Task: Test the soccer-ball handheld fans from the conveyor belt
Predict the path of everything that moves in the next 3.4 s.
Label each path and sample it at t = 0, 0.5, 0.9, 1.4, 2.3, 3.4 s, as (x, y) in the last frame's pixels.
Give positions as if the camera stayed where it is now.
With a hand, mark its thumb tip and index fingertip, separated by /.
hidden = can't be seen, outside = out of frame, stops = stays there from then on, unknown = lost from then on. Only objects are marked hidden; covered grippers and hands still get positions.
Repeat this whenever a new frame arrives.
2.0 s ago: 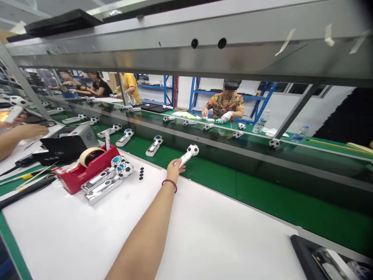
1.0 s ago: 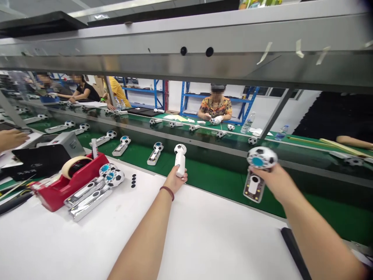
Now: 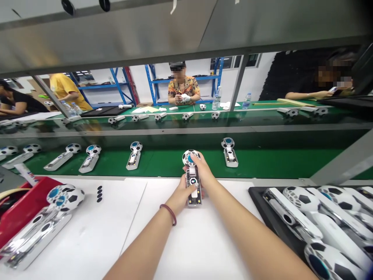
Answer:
right hand: (191, 154)/(191, 152) (188, 162)/(188, 159) (186, 167)/(188, 164) stops

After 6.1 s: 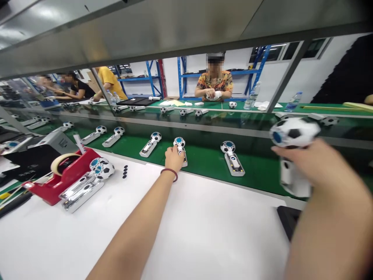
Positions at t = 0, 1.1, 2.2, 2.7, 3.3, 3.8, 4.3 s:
soccer-ball handheld fan: (232, 158) (214, 152) (214, 166) (209, 161) (203, 164) stops
soccer-ball handheld fan: (180, 152) (186, 161) (181, 163) (184, 161) stops
left hand: (184, 155)/(182, 149) (188, 162)/(186, 160) (179, 154)/(179, 151) (188, 170)/(186, 163) (190, 172)/(188, 161) stops

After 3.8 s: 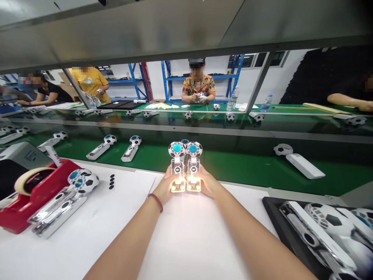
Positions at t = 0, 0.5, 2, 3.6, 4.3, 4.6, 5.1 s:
soccer-ball handheld fan: (194, 166) (194, 166) (194, 166) hidden hidden hidden (270, 168)
soccer-ball handheld fan: (178, 166) (178, 166) (177, 166) hidden hidden hidden (176, 142)

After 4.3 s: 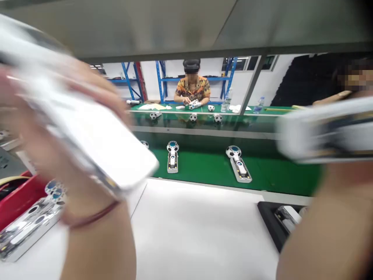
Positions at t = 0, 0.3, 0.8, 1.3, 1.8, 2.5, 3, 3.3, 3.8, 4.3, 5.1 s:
soccer-ball handheld fan: (238, 163) (238, 163) (238, 163) (263, 162) (234, 156) (187, 180) stops
soccer-ball handheld fan: (173, 156) (173, 156) (173, 156) (194, 158) (183, 180) (167, 179) (170, 180) stops

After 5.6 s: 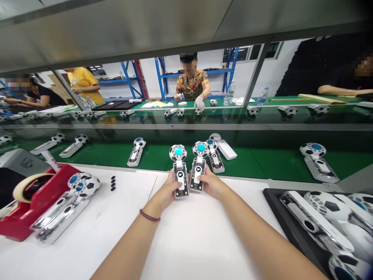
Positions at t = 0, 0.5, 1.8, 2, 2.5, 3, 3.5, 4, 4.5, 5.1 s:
soccer-ball handheld fan: (199, 166) (199, 166) (297, 118) (234, 145) (256, 146) stops
soccer-ball handheld fan: (180, 170) (180, 171) (191, 148) (193, 143) (220, 141) stops
soccer-ball handheld fan: (216, 156) (216, 156) (216, 156) (216, 156) (251, 155) (274, 131) (215, 160) (196, 168) stops
soccer-ball handheld fan: (136, 152) (136, 152) (136, 152) (136, 152) (172, 151) (190, 150) (176, 163) (173, 170) stops
right hand: (197, 178)/(197, 163) (198, 178)/(198, 163) (255, 123)/(266, 107) (220, 143)/(234, 127) (240, 161)/(251, 155) (257, 118)/(241, 127) (212, 151)/(205, 149) (194, 168)/(194, 164) (190, 176)/(193, 164) (190, 177)/(192, 164)

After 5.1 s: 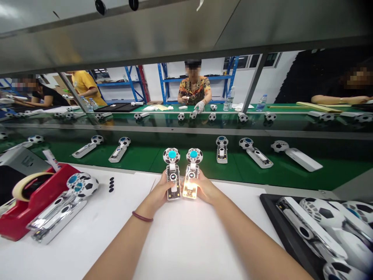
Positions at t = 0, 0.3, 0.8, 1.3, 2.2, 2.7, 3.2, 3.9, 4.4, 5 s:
soccer-ball handheld fan: (192, 173) (192, 172) (192, 173) (192, 173) (274, 171) (265, 146) (262, 135) (226, 149) stops
soccer-ball handheld fan: (173, 173) (173, 173) (174, 174) (173, 174) hidden hidden hidden (197, 142) stops
soccer-ball handheld fan: (119, 149) (119, 149) (119, 149) (119, 149) (119, 149) (119, 149) (119, 149) (162, 152) (200, 141) (207, 148)
left hand: (178, 182)/(175, 170) (177, 182)/(174, 170) (179, 184)/(174, 170) (179, 184)/(175, 169) (62, 205)/(110, 168) unknown
right hand: (188, 180)/(191, 168) (189, 179)/(191, 167) (189, 183)/(191, 168) (189, 183)/(191, 168) (243, 176)/(216, 149) unknown

